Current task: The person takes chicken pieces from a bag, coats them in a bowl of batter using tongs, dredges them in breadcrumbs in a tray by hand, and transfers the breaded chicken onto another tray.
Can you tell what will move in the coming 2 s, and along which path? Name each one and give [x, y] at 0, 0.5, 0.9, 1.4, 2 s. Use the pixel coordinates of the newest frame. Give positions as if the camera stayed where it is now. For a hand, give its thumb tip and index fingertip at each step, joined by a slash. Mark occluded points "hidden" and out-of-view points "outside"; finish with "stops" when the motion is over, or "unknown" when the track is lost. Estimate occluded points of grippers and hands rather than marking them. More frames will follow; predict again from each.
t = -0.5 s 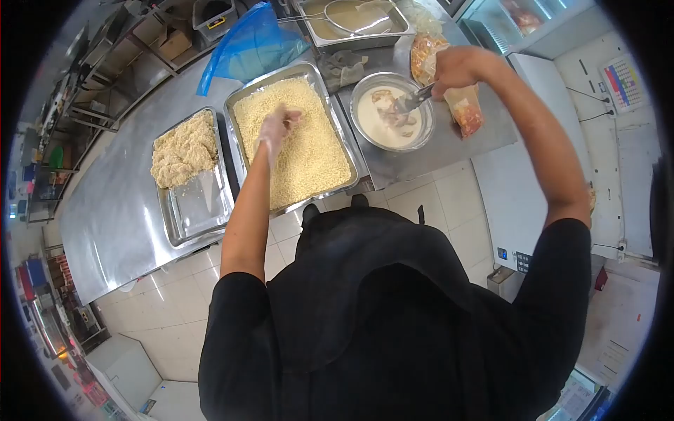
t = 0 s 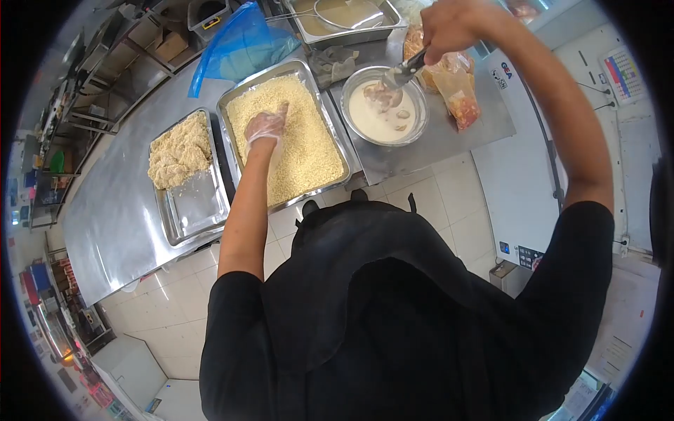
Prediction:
metal tongs: [405, 71] [376, 76] [291, 98] [297, 111] [306, 123]
battered raw chicken piece: [384, 96] [363, 100] [290, 136] [284, 130] [282, 130]
left hand: [287, 109]/[271, 121] [255, 137]/[249, 144] [261, 172]/[252, 175] [292, 189]/[262, 177] [282, 175]/[253, 159]
right hand: [426, 62]/[439, 50] [397, 64]/[406, 52] [305, 82]/[304, 66] [310, 123]/[319, 114] [317, 133]/[325, 125]

